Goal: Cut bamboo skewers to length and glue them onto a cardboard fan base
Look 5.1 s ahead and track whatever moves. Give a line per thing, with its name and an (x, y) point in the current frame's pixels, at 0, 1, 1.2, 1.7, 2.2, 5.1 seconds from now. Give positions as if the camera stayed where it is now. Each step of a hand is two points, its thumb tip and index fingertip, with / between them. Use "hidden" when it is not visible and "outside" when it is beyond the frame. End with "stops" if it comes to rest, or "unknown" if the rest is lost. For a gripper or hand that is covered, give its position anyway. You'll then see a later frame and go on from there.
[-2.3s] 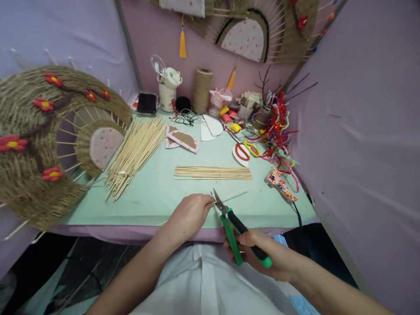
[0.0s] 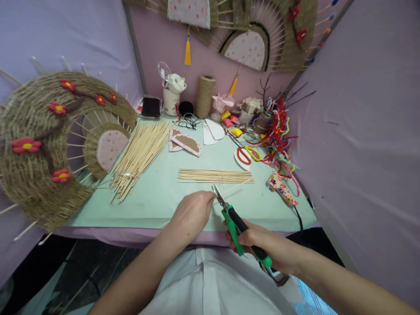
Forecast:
green and black cutting pliers: (234, 222) (225, 178) (224, 178) (225, 178) (228, 171) (259, 138)
bamboo skewer: (211, 200) (207, 165) (206, 165) (206, 166) (191, 164) (188, 165)
left hand: (212, 199)/(216, 204) (206, 162)/(207, 167) (204, 164)/(206, 168) (203, 165)/(205, 169) (202, 162)/(201, 167) (205, 160)/(206, 159)
right hand: (240, 240)/(235, 236) (224, 181)/(223, 183) (223, 181)/(223, 183) (223, 181)/(224, 182) (230, 179)/(223, 176) (256, 137)/(253, 138)

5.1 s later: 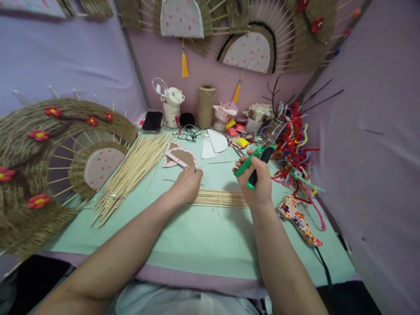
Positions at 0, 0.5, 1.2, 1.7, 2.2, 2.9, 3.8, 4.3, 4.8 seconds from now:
green and black cutting pliers: (258, 157) (262, 161) (262, 159) (252, 194) (220, 223) (214, 211) stops
bamboo skewer: hidden hidden (208, 190) (200, 182) (198, 179) (195, 182) stops
left hand: (198, 179)/(201, 177) (200, 179)/(203, 177) (205, 186)/(207, 190) (195, 184)/(201, 185) (195, 177)/(201, 178) (194, 182)/(203, 183) (196, 185)/(203, 189) stops
right hand: (252, 157)/(251, 156) (259, 158)/(256, 156) (256, 158)/(255, 155) (251, 208)/(240, 189) (215, 235)/(210, 226) (210, 221)/(206, 211) (208, 222)/(205, 215) (208, 222)/(205, 214) (209, 223)/(209, 218)

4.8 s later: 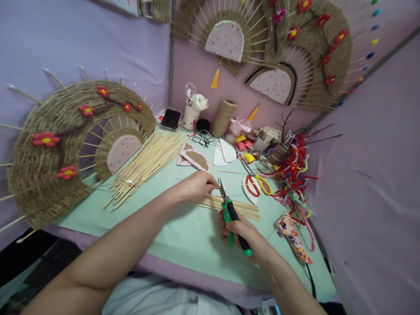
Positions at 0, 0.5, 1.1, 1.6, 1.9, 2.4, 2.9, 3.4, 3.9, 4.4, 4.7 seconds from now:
green and black cutting pliers: (230, 214) (229, 213) (244, 195) (263, 183) (264, 185) (284, 182) (282, 183) (275, 184) (272, 185) (242, 215) (239, 216)
bamboo skewer: (213, 186) (211, 187) (195, 182) (197, 180) (198, 181) (197, 181) (196, 180) (195, 180) (195, 180) hidden hidden
short bamboo offcut: hidden hidden (223, 185) (223, 185) (223, 185) (231, 170) stops
bamboo skewer: hidden hidden hidden hidden hidden hidden hidden (220, 196) (220, 188) (218, 171) (221, 178)
left hand: (214, 188)/(218, 190) (211, 189)/(214, 193) (204, 179)/(207, 183) (214, 177)/(216, 176) (219, 184)/(217, 184) (223, 168)/(222, 169) (227, 173)/(226, 174) (220, 193)/(220, 197) (217, 188)/(220, 190) (217, 172)/(219, 176) (220, 178)/(223, 183)
right hand: (226, 223)/(224, 219) (226, 220)/(224, 218) (242, 207)/(236, 198) (259, 191)/(254, 182) (261, 192)/(257, 183) (281, 189)/(272, 178) (280, 189)/(270, 178) (272, 191)/(263, 178) (272, 195)/(262, 180) (240, 227)/(231, 215) (236, 229)/(228, 217)

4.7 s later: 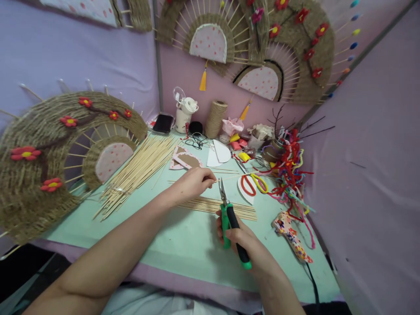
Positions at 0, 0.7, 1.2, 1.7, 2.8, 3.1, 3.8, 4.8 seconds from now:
green and black cutting pliers: (230, 218) (228, 218) (227, 217) (226, 209) (255, 179) (256, 181) (255, 183) (224, 201)
bamboo skewer: (210, 180) (211, 188) (211, 188) (206, 185) (191, 183) (191, 183) (187, 183) hidden
bamboo skewer: hidden hidden hidden hidden hidden hidden (213, 200) (202, 166)
left hand: (211, 180)/(214, 185) (213, 187)/(218, 192) (213, 187)/(217, 192) (209, 184)/(213, 190) (202, 177)/(205, 181) (204, 177)/(207, 178) (213, 195)/(213, 202) (203, 164)/(207, 167)
right hand: (227, 232)/(219, 220) (225, 232)/(217, 215) (224, 230)/(217, 219) (222, 217)/(218, 212) (255, 184)/(248, 180) (256, 187)/(248, 181) (256, 190)/(247, 183) (223, 214)/(215, 200)

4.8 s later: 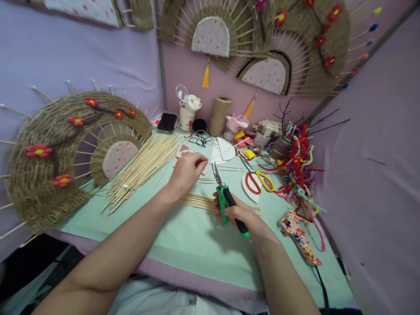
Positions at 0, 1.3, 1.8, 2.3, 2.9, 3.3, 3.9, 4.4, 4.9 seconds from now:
green and black cutting pliers: (226, 198) (226, 199) (225, 199) (225, 200) (228, 201) (231, 200) (245, 191) (254, 189) (254, 190)
bamboo skewer: (203, 163) (208, 174) (208, 176) (208, 176) (210, 178) (195, 180) (191, 178) (187, 179) hidden
left hand: (205, 161)/(209, 164) (210, 175)/(216, 179) (210, 176)/(215, 180) (210, 176)/(215, 182) (213, 178)/(216, 183) (209, 179)/(209, 185) (204, 173)/(208, 174) (216, 196)/(218, 201) (214, 191)/(215, 196)
right hand: (225, 211)/(216, 197) (223, 211)/(217, 201) (223, 211)/(217, 202) (222, 211)/(216, 204) (224, 210)/(221, 204) (224, 206)/(225, 202) (243, 198)/(237, 191) (254, 197)/(245, 188) (254, 199)/(243, 189)

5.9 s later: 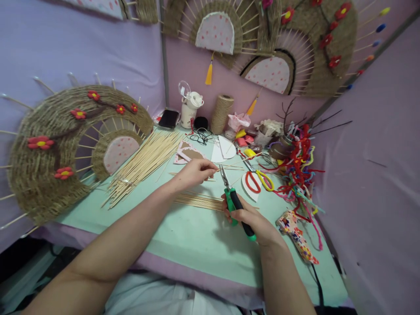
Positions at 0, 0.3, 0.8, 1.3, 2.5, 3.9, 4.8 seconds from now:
green and black cutting pliers: (233, 199) (232, 201) (231, 202) (231, 202) (242, 192) (249, 190) (230, 199)
bamboo skewer: (213, 171) (213, 174) (213, 176) (212, 177) (191, 173) hidden hidden
bamboo skewer: hidden hidden hidden hidden hidden (205, 170) (214, 173)
left hand: (215, 171)/(218, 172) (217, 174)/(220, 175) (216, 176)/(219, 179) (216, 177)/(219, 180) (203, 167)/(207, 170) (205, 170)/(208, 173) (213, 173)/(220, 174)
right hand: (232, 213)/(224, 200) (230, 213)/(222, 201) (229, 213)/(222, 205) (228, 213)/(221, 203) (240, 199)/(234, 193) (248, 200)/(239, 188) (228, 211)/(221, 200)

